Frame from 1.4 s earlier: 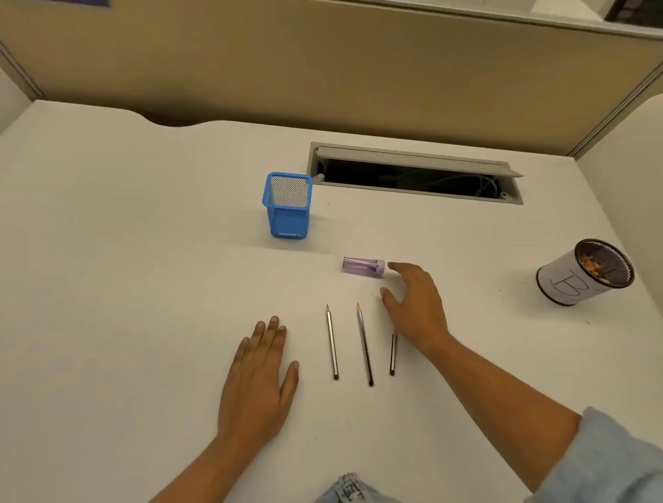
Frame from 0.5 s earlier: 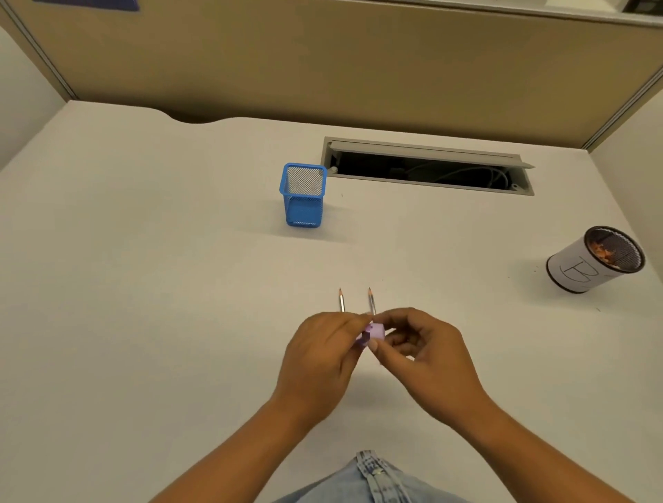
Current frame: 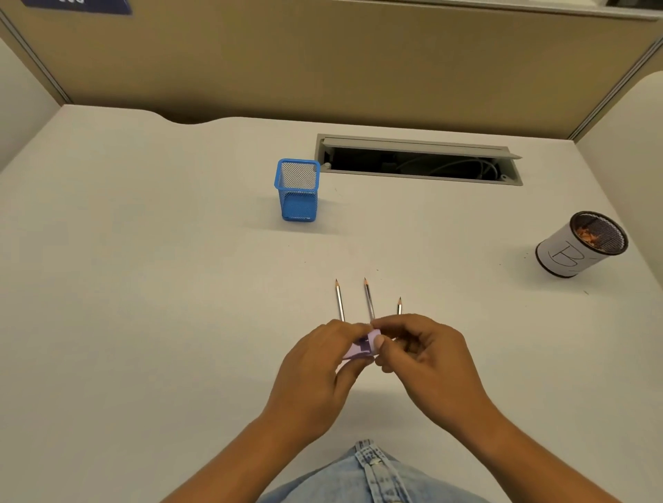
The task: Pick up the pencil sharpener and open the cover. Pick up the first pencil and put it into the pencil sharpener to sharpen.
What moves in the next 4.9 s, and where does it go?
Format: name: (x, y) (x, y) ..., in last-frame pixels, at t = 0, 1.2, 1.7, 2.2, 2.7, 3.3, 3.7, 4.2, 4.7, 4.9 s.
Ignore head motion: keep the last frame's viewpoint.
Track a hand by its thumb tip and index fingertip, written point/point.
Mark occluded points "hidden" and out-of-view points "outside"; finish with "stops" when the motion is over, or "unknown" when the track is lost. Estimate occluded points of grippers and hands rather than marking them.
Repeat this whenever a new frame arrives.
purple pencil sharpener: (362, 346) (354, 340) (329, 338) (297, 344) (305, 344) (331, 357) (336, 372) (348, 369) (364, 382) (363, 374)
medium striped pencil: (341, 310) (341, 310) (341, 310) (332, 289) (377, 322) (388, 346) (383, 372) (410, 361) (423, 379) (419, 369)
left hand: (372, 354)/(375, 330) (368, 348)/(370, 324) (343, 336)/(347, 323) (307, 342)/(315, 326) (319, 341)/(325, 319) (361, 367)/(359, 338) (373, 386)/(371, 358) (382, 382)/(378, 353) (388, 395)/(388, 373) (399, 385)/(387, 380)
right hand: (376, 333)/(370, 325) (392, 323)/(371, 321) (357, 305)/(357, 303) (339, 299)/(338, 292) (396, 327)/(381, 322) (399, 353)/(391, 341) (382, 372)/(407, 377) (396, 364)/(406, 357) (393, 388)/(421, 384) (407, 367)/(428, 369)

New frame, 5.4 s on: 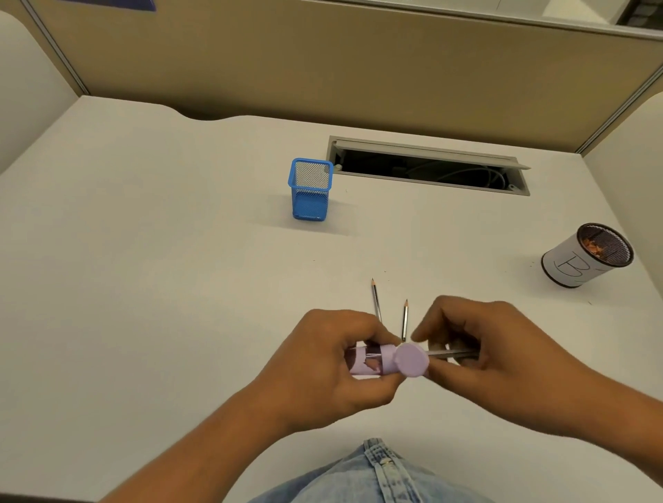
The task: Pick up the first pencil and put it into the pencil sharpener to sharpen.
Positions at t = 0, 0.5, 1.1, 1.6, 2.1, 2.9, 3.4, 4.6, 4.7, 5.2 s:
purple pencil sharpener: (377, 360) (385, 382) (378, 379) (377, 353) (375, 347) (376, 345) (380, 362) (365, 347) (367, 353) (352, 343)
medium striped pencil: (439, 354) (408, 374) (413, 363) (417, 354) (435, 341) (420, 342) hidden (400, 343) (406, 343) (413, 336)
left hand: (407, 373)/(400, 356) (401, 388)/(401, 365) (397, 387)/(396, 365) (409, 369)/(394, 366) (405, 361)/(394, 351) (410, 361)/(399, 349) (403, 373)/(398, 356) (402, 359)/(386, 355) (404, 369)/(390, 358) (373, 348)/(367, 331)
right hand: (411, 360)/(427, 358) (406, 368)/(446, 381) (401, 366)/(442, 373) (423, 341)/(453, 344) (403, 347)/(432, 349) (422, 345)/(432, 338) (406, 370)/(440, 374) (409, 335)/(424, 332) (406, 347)/(418, 352) (407, 321)/(418, 361)

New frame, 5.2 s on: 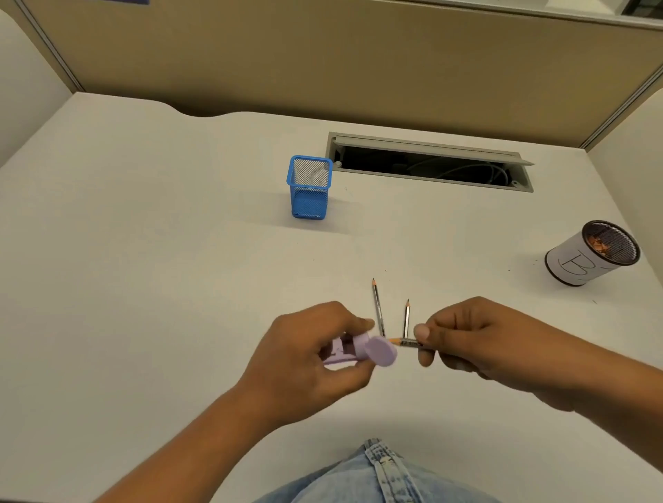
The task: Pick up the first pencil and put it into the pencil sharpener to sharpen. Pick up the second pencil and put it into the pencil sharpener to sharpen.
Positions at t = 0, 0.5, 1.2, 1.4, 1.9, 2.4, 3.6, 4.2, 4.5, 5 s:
purple pencil sharpener: (352, 348) (329, 333) (330, 337) (331, 334) (332, 334) (341, 355) (361, 386) (377, 395) stops
medium striped pencil: (416, 343) (391, 307) (367, 310) (363, 307) stops
short striped pencil: (406, 320) (406, 320) (406, 320) (406, 320) (406, 320) (421, 320) (416, 424) (454, 419) (422, 412) (420, 407)
left hand: (374, 354)/(369, 336) (362, 331)/(351, 324) (359, 337)/(350, 328) (358, 332)/(348, 325) (360, 333)/(351, 325) (380, 359)/(362, 343) (405, 407)/(390, 382) (408, 408)/(391, 394) (420, 414)/(397, 395) (420, 415)/(397, 393)
right hand: (409, 326)/(421, 367) (390, 313)/(390, 319) (365, 301)/(368, 299) (361, 298)/(368, 290) (397, 282)/(404, 286) (413, 324)/(418, 317) (412, 380)/(404, 378) (408, 379)/(412, 409) (418, 391)/(425, 395) (420, 392)/(423, 396)

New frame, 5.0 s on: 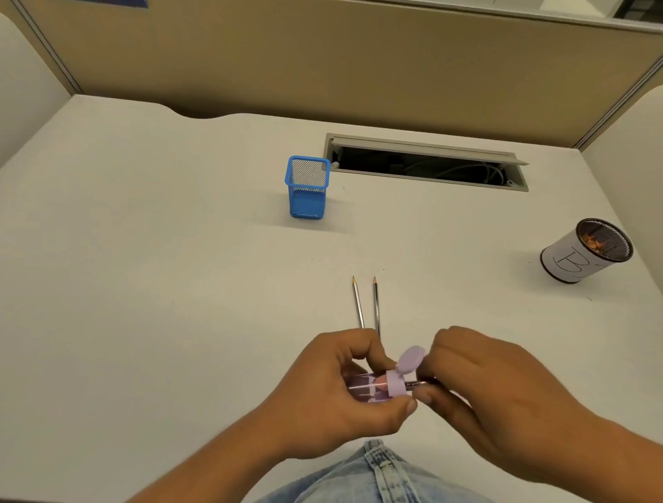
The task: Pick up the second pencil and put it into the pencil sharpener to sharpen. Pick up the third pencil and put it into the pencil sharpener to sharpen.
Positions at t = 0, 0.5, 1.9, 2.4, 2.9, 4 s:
purple pencil sharpener: (378, 386) (375, 381) (378, 394) (332, 341) (334, 335) (332, 350)
short striped pencil: (414, 385) (405, 377) hidden (408, 290) (410, 280) (400, 290)
left hand: (417, 406)/(394, 385) (410, 400)/(388, 381) (390, 390)/(377, 381) (362, 347)/(343, 333) (362, 337)/(346, 329) (363, 355)/(346, 341)
right hand: (416, 383)/(420, 389) (415, 369)/(432, 389) (388, 372)/(422, 413) (415, 316)/(403, 332) (401, 303)/(404, 301) (379, 318)/(384, 311)

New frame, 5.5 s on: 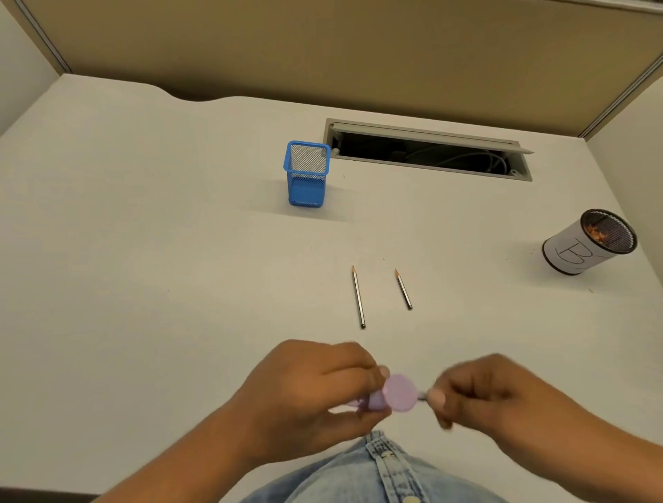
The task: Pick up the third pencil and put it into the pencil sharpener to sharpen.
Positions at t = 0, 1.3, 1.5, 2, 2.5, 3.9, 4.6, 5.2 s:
purple pencil sharpener: (373, 397) (359, 381) (344, 358) (318, 354) (313, 361) (341, 379) (353, 409) (354, 385)
long striped pencil: (424, 396) (409, 364) (407, 360) (403, 308) (380, 290) (391, 362) (393, 411) (384, 391)
left hand: (390, 399)/(374, 388) (393, 397)/(380, 377) (377, 371)/(364, 353) (354, 360)/(335, 341) (353, 364)/(332, 347) (383, 385)/(357, 383) (381, 415)/(364, 403) (373, 393)/(359, 382)
right hand: (431, 390)/(449, 417) (407, 362)/(437, 404) (405, 356)/(432, 406) (401, 306)/(397, 304) (386, 294)/(379, 292) (398, 371)/(426, 375) (380, 393)/(439, 400) (377, 385)/(429, 394)

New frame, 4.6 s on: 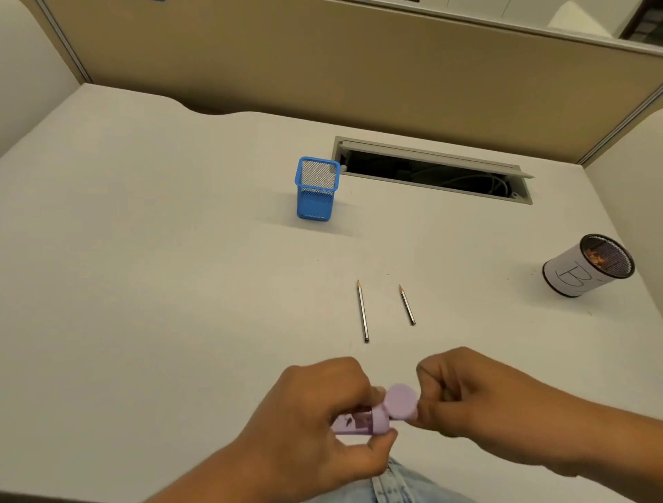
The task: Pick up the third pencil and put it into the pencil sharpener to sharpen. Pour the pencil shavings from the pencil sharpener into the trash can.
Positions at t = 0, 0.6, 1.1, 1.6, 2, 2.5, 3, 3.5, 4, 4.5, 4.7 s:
purple pencil sharpener: (363, 420) (364, 396) (358, 377) (340, 362) (338, 360) (332, 351) (329, 358) (335, 350) stops
long striped pencil: (412, 418) (405, 397) (400, 380) (422, 358) (433, 352) (420, 320) (399, 316) (389, 309) stops
left hand: (389, 427)/(373, 414) (382, 405)/(370, 393) (391, 394)/(373, 377) (378, 382)/(360, 358) (374, 374)/(354, 348) (368, 360)/(349, 337) (364, 363)/(344, 347) (369, 355)/(351, 341) (372, 355)/(356, 338) (375, 358)/(357, 341) (374, 358)/(355, 344)
right hand: (390, 405)/(447, 414) (387, 396)/(438, 407) (400, 365)/(441, 385) (408, 369)/(420, 369) (416, 366)/(432, 363) (416, 326)/(420, 327) (396, 311)/(397, 314) (382, 302)/(388, 304) (380, 304)/(389, 305) (380, 304)/(392, 305) (382, 298)/(395, 302)

